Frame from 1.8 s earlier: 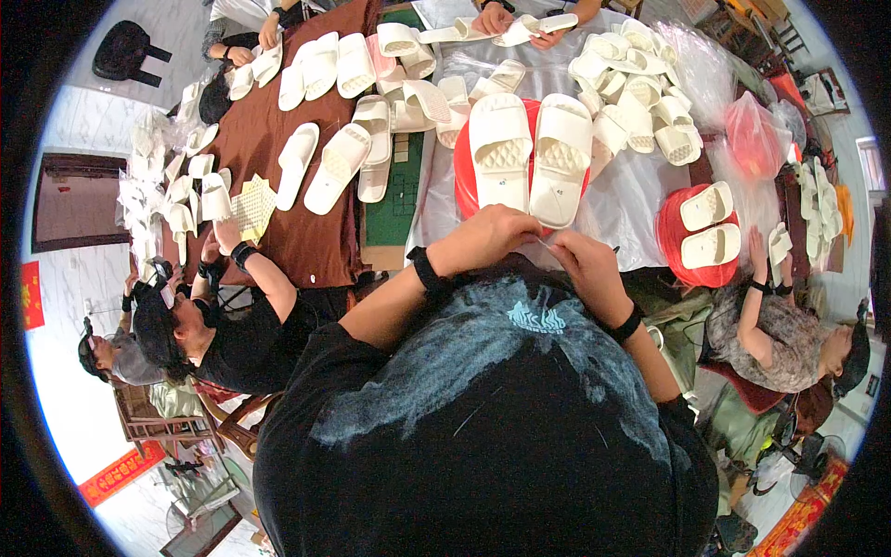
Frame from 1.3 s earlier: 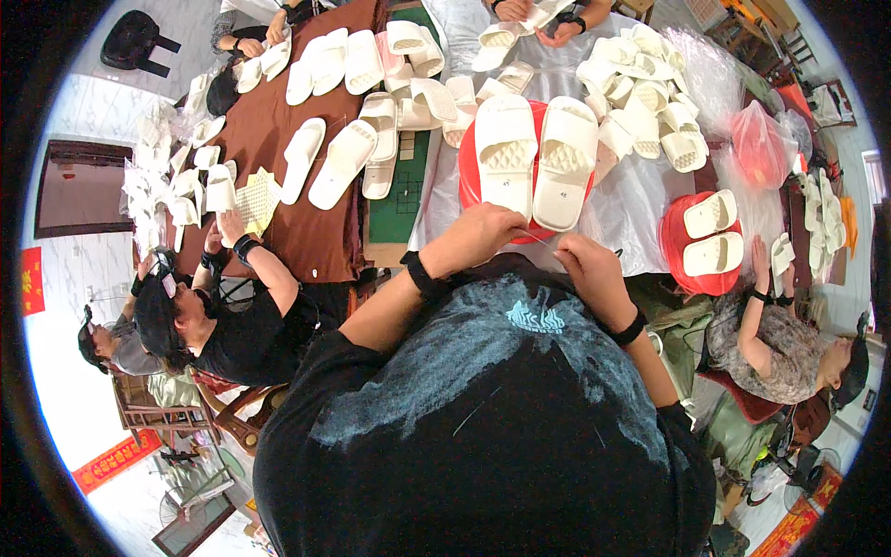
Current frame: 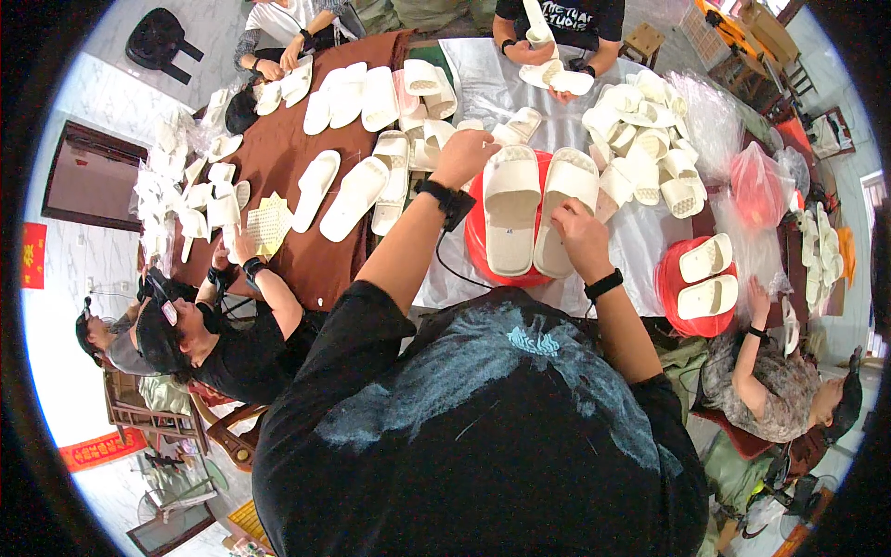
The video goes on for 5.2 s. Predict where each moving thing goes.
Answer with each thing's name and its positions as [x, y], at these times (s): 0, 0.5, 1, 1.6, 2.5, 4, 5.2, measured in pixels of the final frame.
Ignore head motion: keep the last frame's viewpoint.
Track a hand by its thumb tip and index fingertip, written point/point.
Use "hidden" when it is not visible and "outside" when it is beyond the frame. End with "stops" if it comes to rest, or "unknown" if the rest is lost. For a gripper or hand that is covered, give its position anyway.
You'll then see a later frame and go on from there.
thin plastic string: [501, 145] hidden hidden hidden [510, 113] [543, 152] [543, 150]
left hand: [497, 147]/[490, 144] [517, 138]/[513, 137] [514, 140]/[506, 142] [498, 147]/[489, 152] [550, 144]/[546, 144] [534, 147]/[527, 146] [525, 140]/[534, 141]
right hand: [557, 222]/[558, 219] [561, 225]/[559, 218] [560, 225]/[558, 217] [559, 228]/[556, 220] [562, 224]/[558, 214] [552, 157]/[550, 162] [550, 155]/[548, 160]

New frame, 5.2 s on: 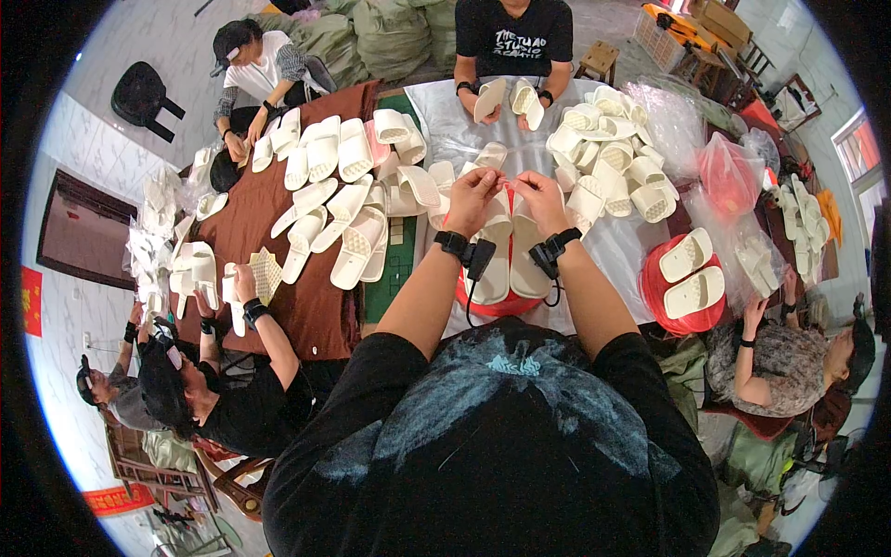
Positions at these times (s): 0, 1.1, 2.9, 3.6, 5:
pair of white slippers: [510, 253] [510, 253] [510, 253] [510, 253] [518, 232]
thin plastic string: [507, 180] [503, 181] [508, 186] [499, 182] [474, 169]
left hand: [489, 172]/[498, 172] [495, 176]/[493, 178] [503, 185]/[500, 182] [489, 179]/[489, 178] [488, 166]/[485, 165]
right hand: [514, 183]/[513, 188] [512, 183]/[517, 190] [513, 191]/[514, 194] [507, 185]/[507, 190] [502, 262]/[502, 242]

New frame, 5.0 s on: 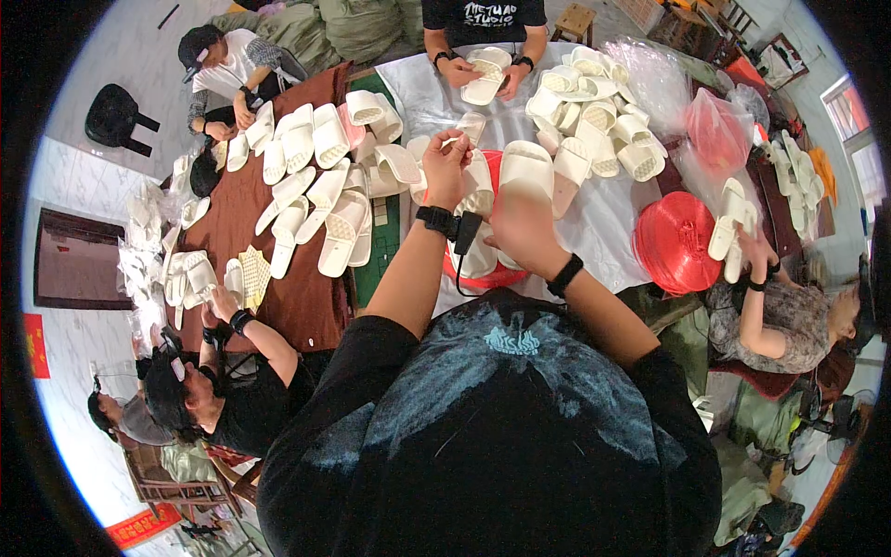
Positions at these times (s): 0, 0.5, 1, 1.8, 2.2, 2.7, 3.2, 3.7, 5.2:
pair of white slippers: [501, 202] [542, 177] [687, 237] stops
white slipper: [323, 198] [323, 198] [323, 198] [323, 198] [323, 198] [323, 189] [373, 152] [538, 202] [528, 200]
white slipper: hidden hidden hidden hidden [324, 211] [320, 202] [346, 207] [455, 217] [455, 217]
thin plastic string: [450, 142] hidden hidden [471, 265] hidden hidden hidden hidden [542, 226]
left hand: [464, 138]/[461, 137] [355, 131]/[360, 130] [431, 152]/[434, 154] [451, 229]/[450, 229] [322, 241]/[321, 246] [319, 221]/[321, 215] [365, 239]/[361, 217] [437, 233]/[436, 223] [523, 255]/[528, 235]
right hand: [488, 235]/[486, 214] [557, 202]/[560, 190] [685, 239]/[690, 236] [507, 265]/[502, 273] [484, 256]/[484, 263] [479, 268]/[478, 273] [462, 228]/[454, 231] [554, 214]/[551, 219] [551, 228]/[554, 225]

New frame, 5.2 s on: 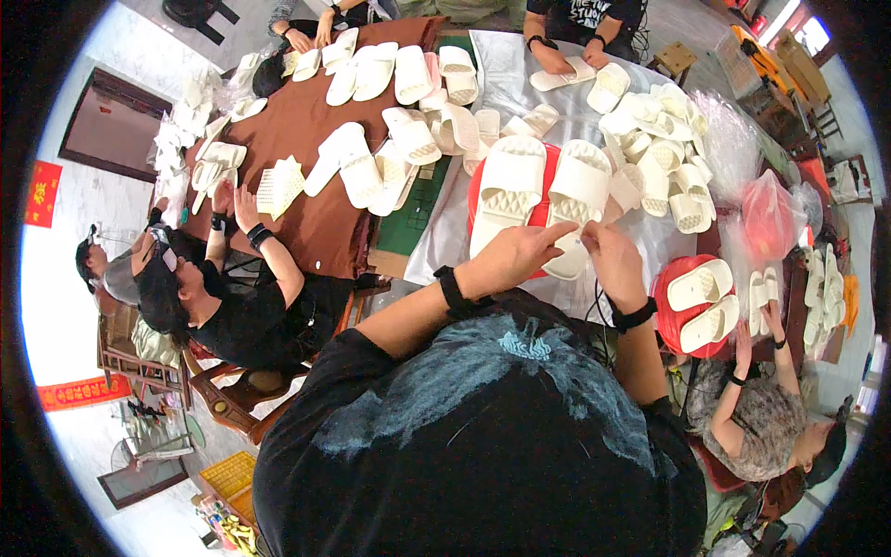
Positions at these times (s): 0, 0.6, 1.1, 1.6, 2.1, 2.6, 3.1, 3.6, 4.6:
thin plastic string: [579, 233] [523, 265] [516, 275] [531, 254] [535, 255] hidden hidden hidden hidden
left hand: [552, 253]/[564, 236] [523, 250]/[519, 263] [501, 243]/[489, 259] [524, 225]/[514, 241] [530, 226]/[521, 240] [497, 181]/[491, 194] [516, 140]/[508, 138] [547, 137]/[532, 135] [531, 138]/[526, 137]
right hand: [587, 238]/[590, 237] [527, 279]/[532, 277] [540, 300]/[543, 298] [552, 275]/[556, 277] [554, 277]/[557, 276] [569, 222]/[573, 225] [558, 215]/[561, 214] [557, 218]/[558, 215] [551, 219]/[553, 217]

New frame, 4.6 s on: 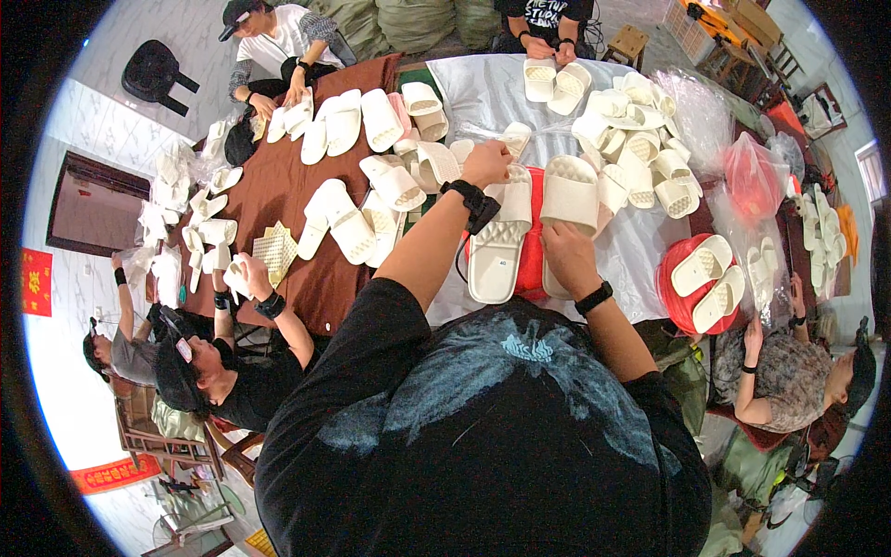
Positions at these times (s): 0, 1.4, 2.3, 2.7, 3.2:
left hand: [512, 164]/[506, 163] [505, 175]/[494, 164] [488, 178]/[478, 172] [501, 162]/[494, 161] [539, 167]/[538, 163]

